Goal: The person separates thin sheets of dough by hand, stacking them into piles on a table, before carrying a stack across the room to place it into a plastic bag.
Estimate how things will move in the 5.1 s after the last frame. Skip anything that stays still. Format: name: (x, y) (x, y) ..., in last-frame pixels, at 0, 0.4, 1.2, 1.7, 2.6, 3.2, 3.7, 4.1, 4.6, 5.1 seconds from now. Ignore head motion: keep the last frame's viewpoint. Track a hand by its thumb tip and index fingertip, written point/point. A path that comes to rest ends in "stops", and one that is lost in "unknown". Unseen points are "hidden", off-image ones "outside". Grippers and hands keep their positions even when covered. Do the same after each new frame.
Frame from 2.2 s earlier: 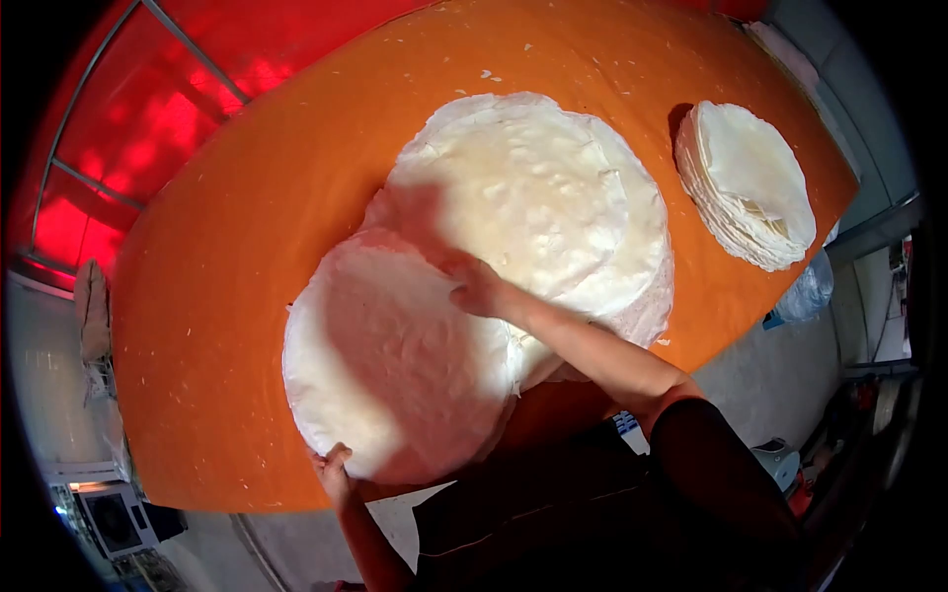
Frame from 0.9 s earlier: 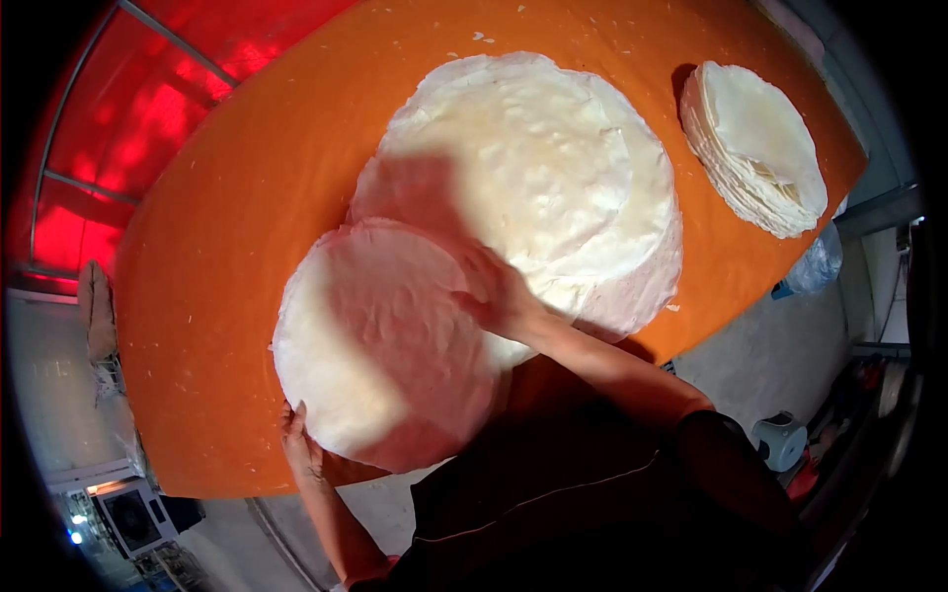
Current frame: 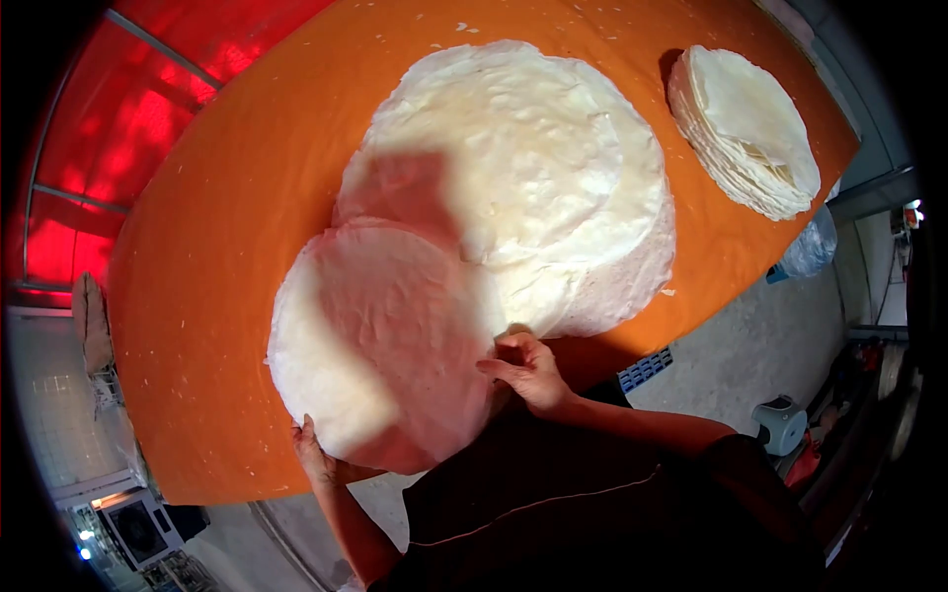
stack of thin round dough sheets: (382, 345) (384, 349) (376, 344) (372, 345) (413, 329) (356, 377) (334, 394) (342, 397) (340, 398) (331, 372)
left hand: (307, 416)/(305, 403) (308, 415)/(308, 406) (305, 414)/(310, 405) (303, 420)/(303, 406) (345, 428)/(338, 416) (339, 468)/(321, 450) (309, 465)/(299, 452) (311, 470)/(301, 457) (318, 475)/(316, 459) (330, 455)/(319, 436)
right hand: (483, 363)/(492, 348) (475, 384)/(481, 362) (451, 340)/(458, 328) (460, 322)/(456, 285) (474, 224)/(461, 196) (397, 264)/(380, 228) (394, 277)/(381, 260) (371, 261)/(364, 243) (365, 289)/(357, 267) (349, 255)/(327, 222)

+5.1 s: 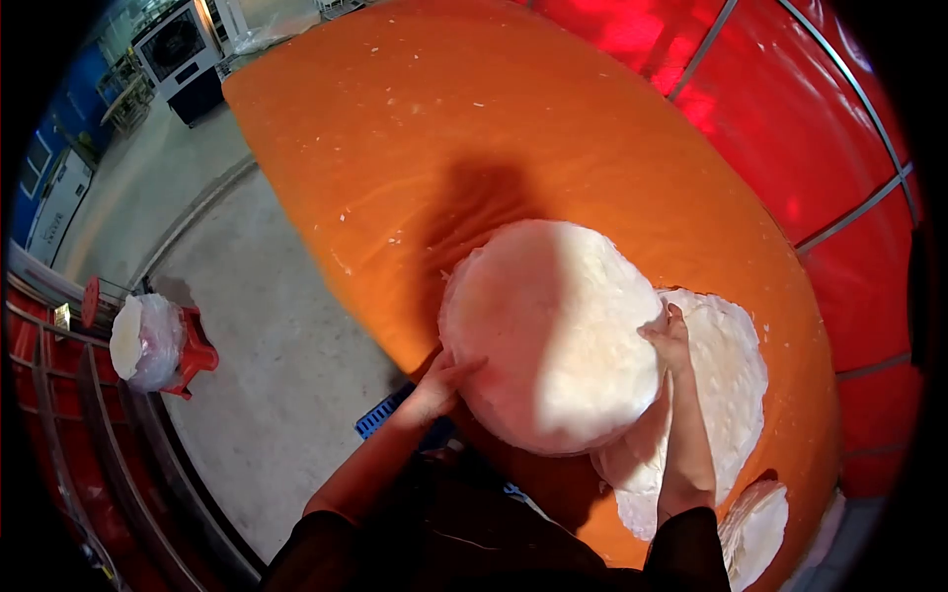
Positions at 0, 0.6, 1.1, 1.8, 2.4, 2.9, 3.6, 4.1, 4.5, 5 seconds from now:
stack of thin round dough sheets: (552, 336) (551, 332) (555, 331) (557, 331) (560, 330) (559, 330) (579, 319) (553, 345) (553, 343) (527, 323)
left hand: (479, 361)/(483, 335) (453, 353)/(471, 335) (473, 375)/(457, 315) (483, 373)/(449, 311) (460, 368)/(468, 349) (482, 364)/(478, 335) (452, 322)/(474, 334) (471, 323)/(468, 300) (481, 328)/(469, 289) (455, 281)/(437, 274)
right hand: (645, 327)/(663, 299) (495, 409)/(517, 349) (535, 370)/(527, 358) (498, 388)/(510, 365) (537, 384)/(534, 364) (545, 387)/(544, 371) (564, 399)/(562, 387) (629, 381)/(650, 356) (644, 379)/(657, 374) (614, 361)/(630, 359)

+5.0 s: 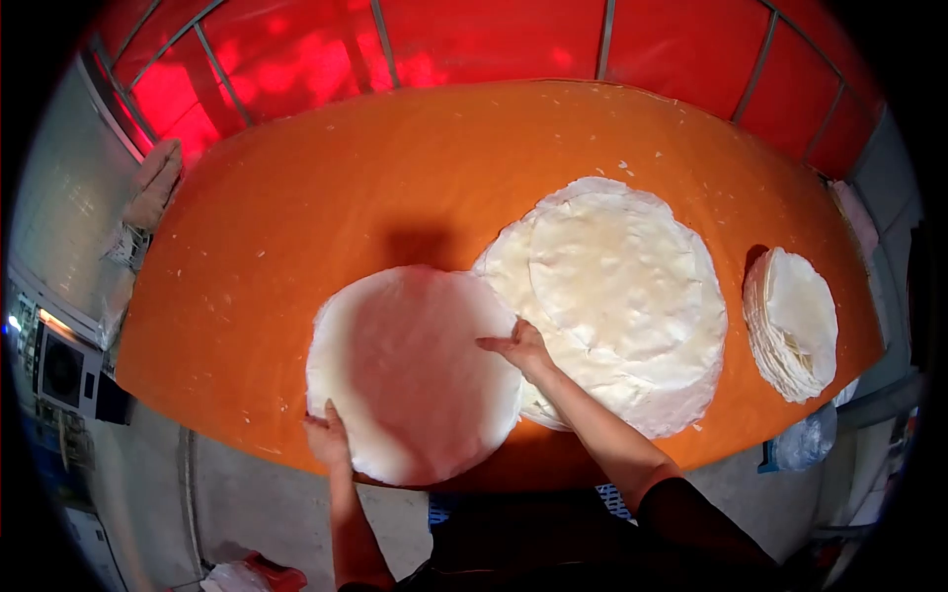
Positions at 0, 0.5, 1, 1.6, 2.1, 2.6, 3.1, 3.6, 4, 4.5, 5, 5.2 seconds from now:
stack of thin round dough sheets: (415, 374) (406, 374) (660, 319) (781, 324) (777, 329) (771, 331) (801, 313) stops
bunch of thin round dough sheets: (616, 277) (616, 277) (616, 277) (616, 277) (616, 277) (616, 277) (607, 288) (610, 240) (640, 273) (648, 262) (658, 242) (643, 276)
left hand: (329, 403)/(320, 407) (357, 455)/(351, 435) (681, 291)/(650, 260) (788, 338)/(776, 323) (785, 293)/(766, 288) (764, 289)/(746, 270) (610, 354)/(603, 349) (602, 343)/(596, 334) (638, 301)/(625, 283) (605, 326)/(610, 321) (626, 338)/(624, 326) (632, 335)/(625, 319)
right hand: (485, 347)/(505, 327) (475, 353)/(486, 322) (764, 323)/(750, 293) (830, 341)/(834, 329) (832, 348)/(833, 341) (845, 342)/(845, 338) (752, 342)/(740, 320) (687, 246)/(692, 243) (654, 334)/(653, 318) (705, 256)/(705, 262) (678, 304)/(663, 289) (659, 336)/(650, 313)

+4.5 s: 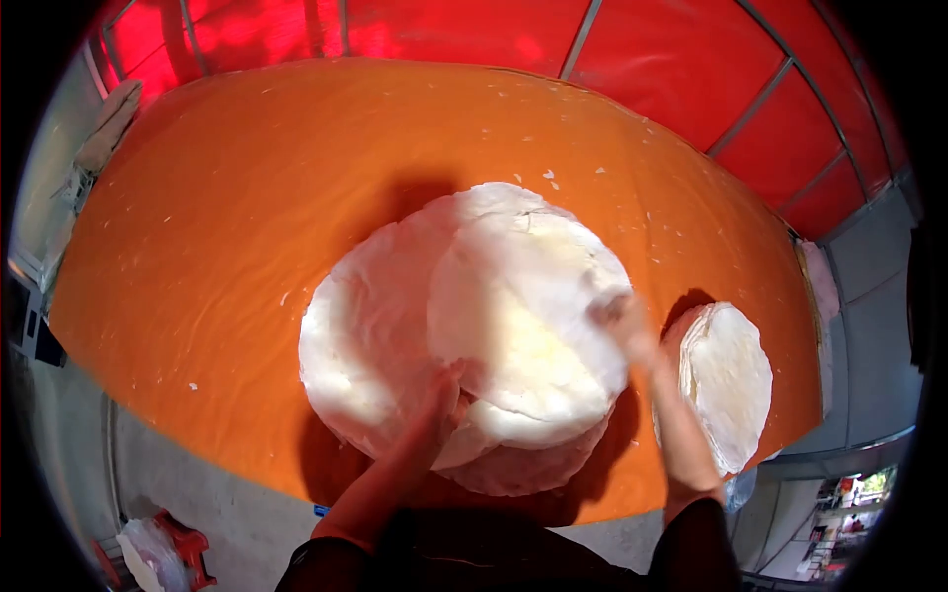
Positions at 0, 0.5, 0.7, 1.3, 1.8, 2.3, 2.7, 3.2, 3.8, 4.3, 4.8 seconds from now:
bunch of thin round dough sheets: (545, 293) (559, 274) (533, 308) (554, 301) (531, 325) (562, 284) (684, 209) (581, 301) (539, 301) (476, 284) (453, 304)
left hand: (466, 360)/(475, 355) (479, 384)/(481, 369) (482, 384)/(481, 363) (439, 376)/(439, 366) (469, 413)/(481, 380) (456, 380)/(450, 375) (458, 383)/(453, 389) (454, 376)/(455, 387) (434, 372)/(434, 373) (352, 367)/(338, 371) (346, 363)/(360, 360)
right hand: (602, 308)/(602, 315) (547, 362)/(534, 338) (519, 391)/(515, 362) (557, 383)/(544, 354) (516, 401)/(522, 379) (616, 318)/(610, 305) (724, 242)/(717, 235) (583, 364)/(587, 356) (543, 357)/(539, 338) (473, 352)/(454, 339) (431, 366)/(419, 347)

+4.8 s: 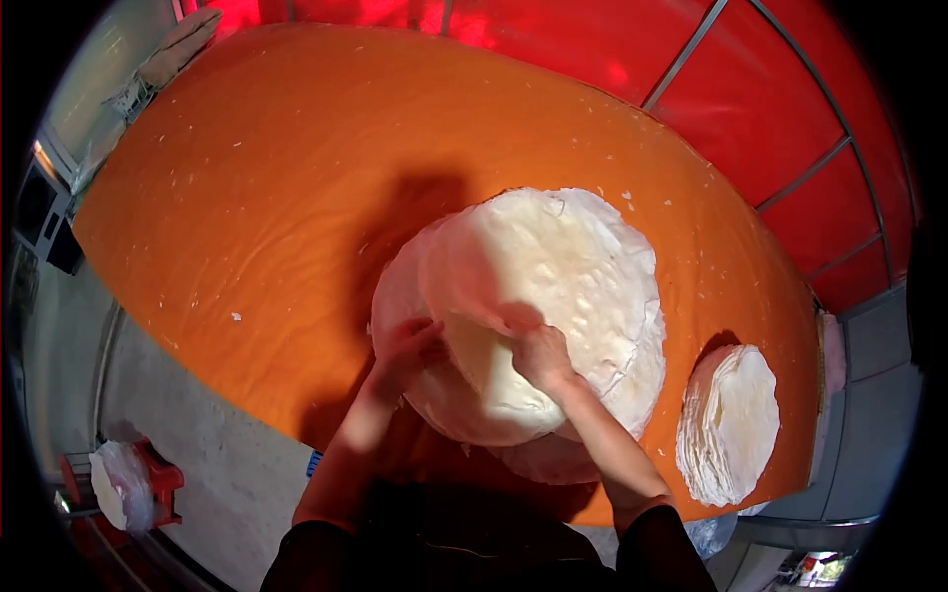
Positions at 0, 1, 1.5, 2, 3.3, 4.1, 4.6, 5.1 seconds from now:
bunch of thin round dough sheets: (530, 292) (537, 292) (699, 193) (531, 281) (486, 316) (494, 313) (646, 177) (524, 289)
left hand: (434, 323)/(446, 323) (452, 334)/(458, 320) (442, 334)/(453, 333) (459, 310)/(478, 308) (438, 391)/(434, 327) (406, 347)/(418, 332) (387, 348)/(410, 341) (415, 324)/(431, 318)
right hand: (517, 342)/(508, 322) (473, 348)/(475, 324) (719, 177)/(710, 157) (542, 317)/(555, 283) (467, 369)/(461, 356) (432, 362)/(449, 338) (665, 233)/(664, 232) (562, 305)/(579, 298)

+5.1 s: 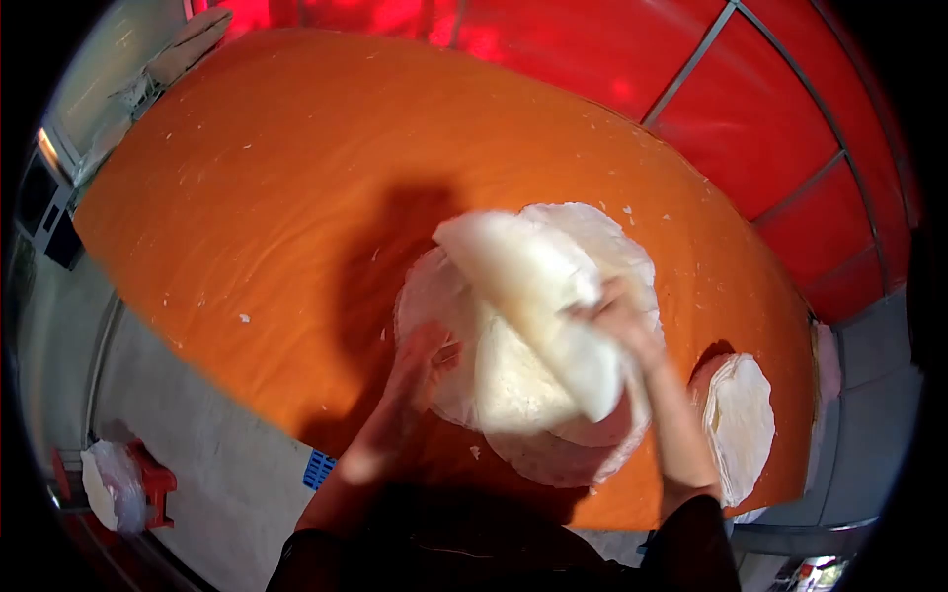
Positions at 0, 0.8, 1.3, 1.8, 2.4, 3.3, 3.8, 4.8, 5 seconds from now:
bunch of thin round dough sheets: (536, 296) (596, 278) (652, 228) (606, 304) (607, 318) (679, 263) (615, 311) (603, 337) (606, 331)
left hand: (432, 327)/(445, 323) (526, 324)/(528, 318) (510, 333)/(508, 328) (502, 330)/(499, 323) (505, 349)/(502, 350) (548, 411)/(547, 376) (506, 374)/(511, 366) (541, 410)/(549, 408) (560, 412)/(571, 390)
right hand: (572, 312)/(588, 305) (573, 320)/(576, 315) (680, 250)/(675, 248) (614, 369)/(607, 370) (623, 380)/(615, 373) (720, 303)/(726, 309) (630, 375)/(625, 372) (572, 422)/(586, 391) (595, 407)/(604, 381)

